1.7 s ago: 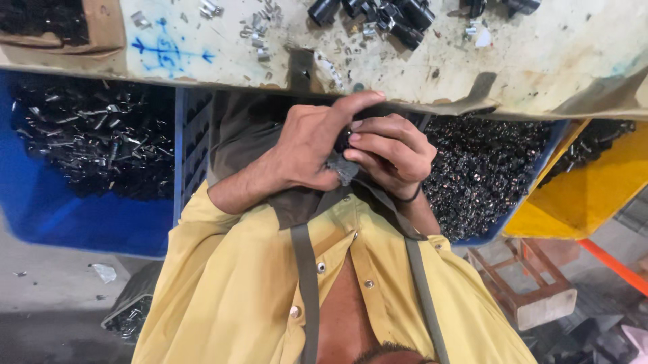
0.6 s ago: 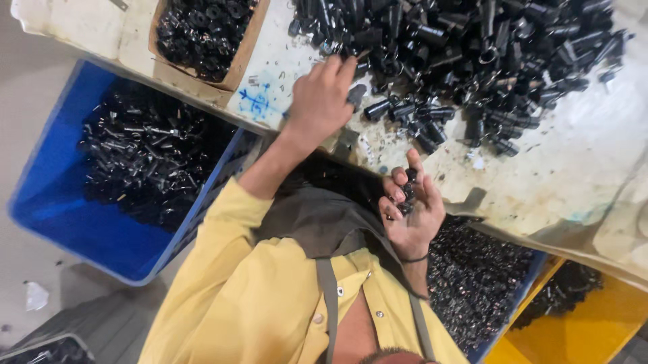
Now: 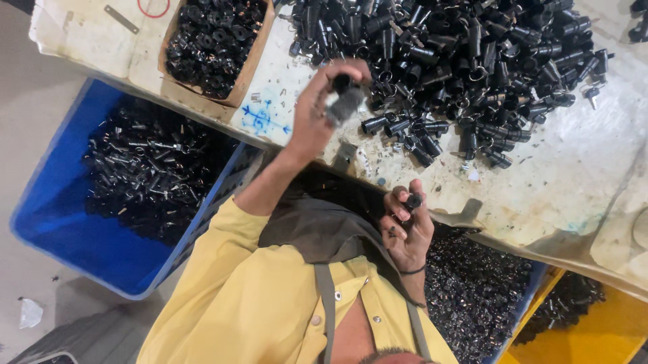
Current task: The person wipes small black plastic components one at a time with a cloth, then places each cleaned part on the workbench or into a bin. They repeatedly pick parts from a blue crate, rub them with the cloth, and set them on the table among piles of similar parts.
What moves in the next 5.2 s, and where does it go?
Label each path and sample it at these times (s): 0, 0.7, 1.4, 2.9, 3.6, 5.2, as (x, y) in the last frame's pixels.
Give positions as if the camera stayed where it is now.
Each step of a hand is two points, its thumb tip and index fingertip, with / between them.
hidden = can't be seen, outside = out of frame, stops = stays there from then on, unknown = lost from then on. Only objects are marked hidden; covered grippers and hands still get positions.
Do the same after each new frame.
small grey cloth: (344, 106) (367, 232) (322, 137) (362, 232) hidden hidden
handful of small black inserts: (410, 204) (407, 199) (404, 195) hidden (409, 199) (424, 210)
black cylindrical housing: (341, 83) (372, 214) hidden hidden hidden hidden
left hand: (365, 107)/(359, 83) (362, 230)/(408, 179) (310, 138)/(319, 104) (355, 233)/(402, 178) unknown
right hand: (425, 198)/(417, 186) (374, 218)/(383, 210) (422, 190)/(404, 177) (369, 219)/(374, 210) (426, 199)/(409, 181) (443, 208)/(432, 195)

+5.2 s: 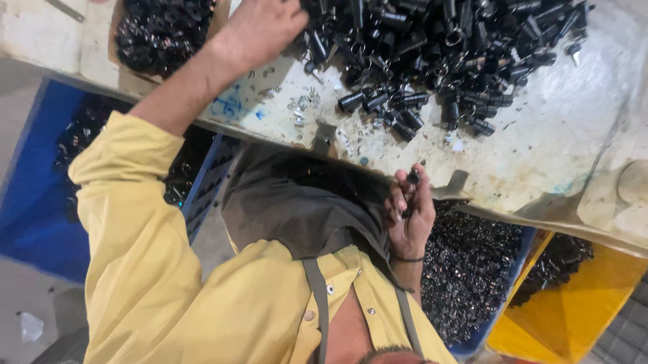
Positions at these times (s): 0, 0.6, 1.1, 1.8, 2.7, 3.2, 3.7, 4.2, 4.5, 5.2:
small grey cloth: hidden (257, 132) (223, 138) (300, 176) hidden hidden (278, 120) (349, 218) (349, 232) (340, 203)
handful of small black inserts: (410, 186) (391, 181) (378, 169) (363, 197) (401, 184) (405, 178) (406, 193) (377, 216) (355, 216) hidden
black cylindrical housing: hidden hidden hidden hidden hidden hidden hidden (351, 197) (348, 212) hidden
right hand: (430, 182)/(417, 170) (407, 179)/(395, 170) (391, 165)/(385, 161) (377, 202)/(383, 194) (392, 161)/(407, 154) (426, 173)/(407, 157) (420, 198)/(415, 181) (377, 222)/(393, 217) (359, 222)/(369, 220) (348, 190)/(348, 182)

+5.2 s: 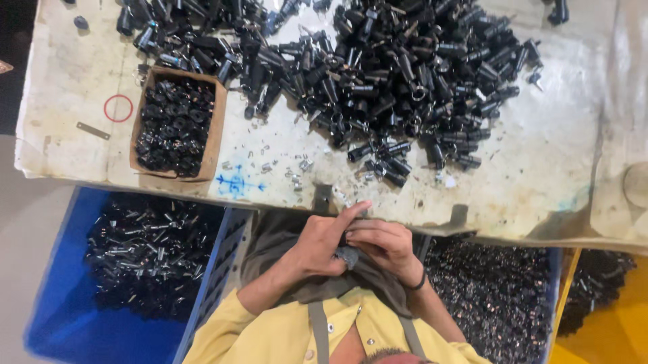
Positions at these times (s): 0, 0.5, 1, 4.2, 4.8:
small grey cloth: (347, 257) (256, 244) hidden (254, 180) (348, 260)
handful of small black inserts: hidden hidden (383, 205) (371, 233) hidden
black cylindrical housing: hidden hidden hidden (288, 160) (346, 240)
left hand: (343, 254)/(365, 199) (257, 250)/(256, 220) (324, 134)/(331, 111) (311, 195)/(299, 171) (344, 261)/(362, 199)
right hand: (353, 242)/(352, 236) (374, 197)/(369, 192) (391, 208)/(379, 194) (380, 236)/(387, 229) (356, 242)/(359, 237)

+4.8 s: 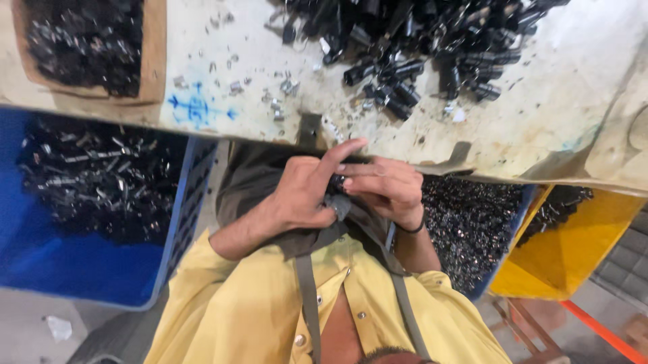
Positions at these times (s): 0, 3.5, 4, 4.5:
small grey cloth: (338, 206) hidden (356, 197) (349, 197)
handful of small black inserts: hidden (485, 250) (400, 190) (373, 181)
right hand: (349, 186)/(354, 182) (510, 239)/(500, 237) (416, 186)/(410, 177) (371, 187)/(379, 182)

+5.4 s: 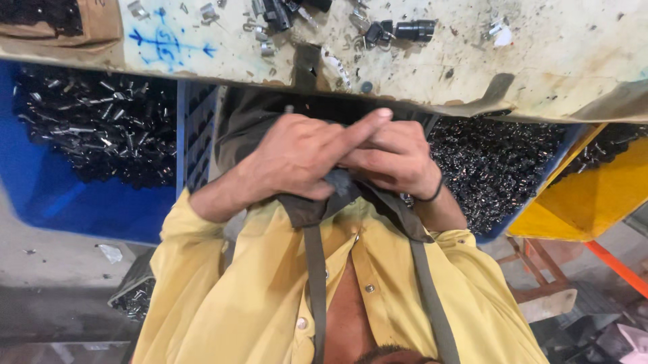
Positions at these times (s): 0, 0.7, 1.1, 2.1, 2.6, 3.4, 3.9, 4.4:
small grey cloth: (341, 186) (287, 25) (349, 151) (338, 143) (332, 139) (349, 146) (343, 155) (339, 162)
handful of small black inserts: hidden (409, 124) (397, 141) (383, 125) (382, 115) (374, 120) (380, 122) (371, 114)
black cylindrical housing: hidden hidden hidden (173, 38) (321, 122) (334, 125) (331, 127) (335, 131)
left hand: (324, 181)/(371, 109) (287, 38)/(293, 7) (358, 146)/(360, 112) (60, 18)/(115, 23) (342, 124)/(340, 99) (355, 140)/(352, 115) (352, 148)/(352, 120) (355, 154)/(350, 133)
right hand: (352, 163)/(345, 158) (432, 101)/(400, 108) (414, 144)/(422, 128) (399, 92)/(376, 95) (407, 100)/(386, 85) (384, 120)/(380, 107) (372, 123)/(374, 100) (380, 127)/(388, 107)

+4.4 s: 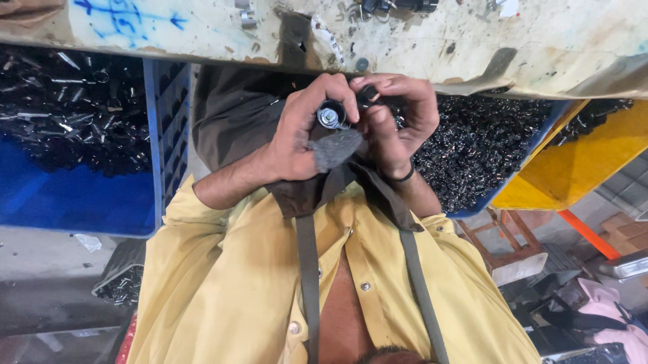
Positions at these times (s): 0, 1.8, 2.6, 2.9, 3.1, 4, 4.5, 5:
small grey cloth: (335, 150) hidden (351, 174) (250, 158) (267, 156) (343, 147) (311, 120) (54, 5)
handful of small black inserts: (369, 96) (382, 98) (417, 87) (429, 83) (436, 80) (408, 106) (394, 99) (379, 93)
black cylindrical housing: hidden hidden hidden hidden hidden (334, 127) (317, 98) hidden
right hand: (379, 111)/(387, 88) (408, 93)/(396, 86) (358, 157)/(358, 142) (405, 124)/(406, 111) (460, 88)/(458, 59) (434, 97)/(418, 78) (364, 110)/(356, 74) (411, 79)/(375, 94)

